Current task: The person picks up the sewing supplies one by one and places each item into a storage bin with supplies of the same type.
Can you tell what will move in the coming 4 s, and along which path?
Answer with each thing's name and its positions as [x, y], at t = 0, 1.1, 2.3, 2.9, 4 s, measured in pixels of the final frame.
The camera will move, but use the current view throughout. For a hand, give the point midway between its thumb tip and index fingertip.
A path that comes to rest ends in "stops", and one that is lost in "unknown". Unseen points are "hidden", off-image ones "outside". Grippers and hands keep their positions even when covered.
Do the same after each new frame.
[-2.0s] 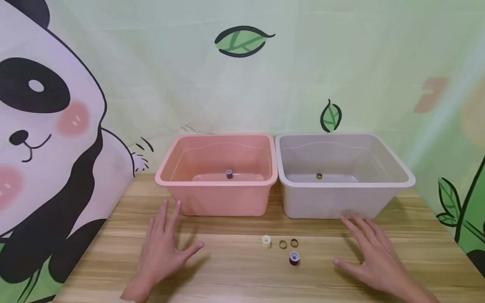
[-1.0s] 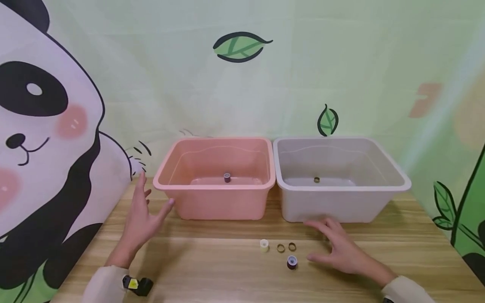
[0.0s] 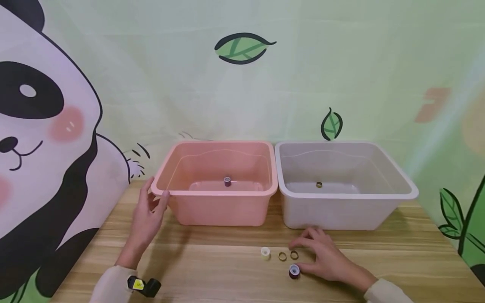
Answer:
brass thimble ring: [294, 255] [295, 257] [301, 250] [302, 250] [309, 215]
right hand: [284, 248] [286, 249] [292, 242] [294, 242] [300, 211]

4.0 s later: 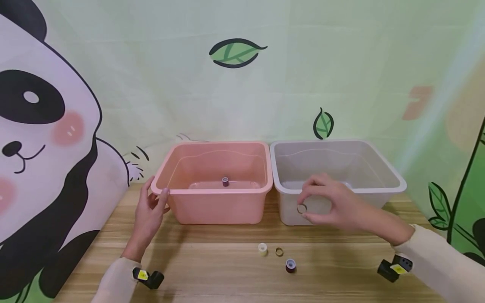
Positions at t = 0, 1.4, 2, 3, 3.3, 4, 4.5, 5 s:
brass thimble ring: [302, 209] [303, 154] [306, 145] [314, 144] [316, 145] [306, 183] stops
right hand: [294, 206] [295, 156] [298, 147] [305, 147] stops

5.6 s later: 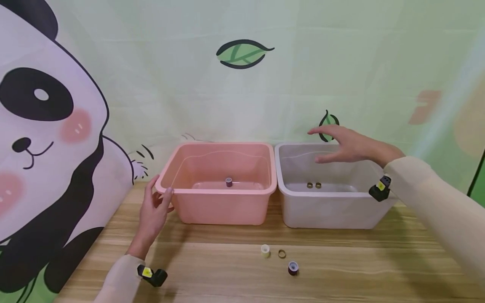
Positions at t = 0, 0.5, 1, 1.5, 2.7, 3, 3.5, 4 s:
right hand: [304, 148] [302, 153] [302, 157] [301, 165] [297, 196] [295, 204] [291, 219] [281, 231]

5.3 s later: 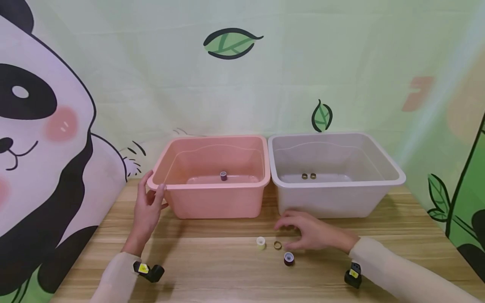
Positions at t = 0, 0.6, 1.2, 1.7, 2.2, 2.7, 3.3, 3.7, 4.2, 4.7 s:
brass thimble ring: [277, 245] [277, 245] [279, 248] [280, 248] [281, 246] [282, 244] [283, 244] [285, 241] [287, 239] [287, 236]
right hand: [273, 232] [272, 240] [275, 241] [275, 241] [277, 239] [277, 237] [280, 237] [281, 234] [282, 232] [281, 230]

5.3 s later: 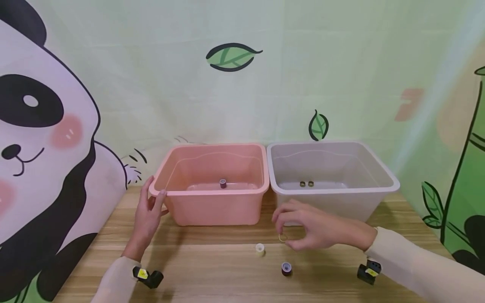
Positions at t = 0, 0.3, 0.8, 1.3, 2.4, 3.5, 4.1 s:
brass thimble ring: [283, 237] [286, 232] [289, 212] [295, 186] [303, 153] [309, 144] [312, 144]
right hand: [278, 233] [281, 228] [284, 208] [288, 184] [296, 154] [301, 147] [304, 147]

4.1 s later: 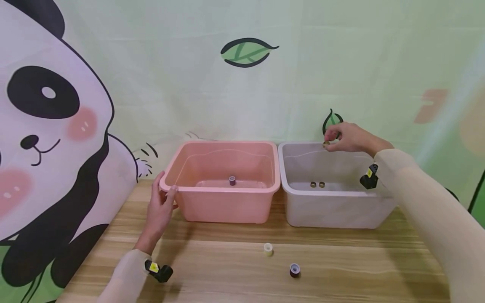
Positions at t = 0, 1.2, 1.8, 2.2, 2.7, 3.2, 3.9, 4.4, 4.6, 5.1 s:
brass thimble ring: [326, 145] [317, 186] stops
right hand: [317, 147] [316, 147] [313, 146] [312, 146] [310, 147] [310, 152] [307, 162] [302, 175] [301, 180] [300, 193]

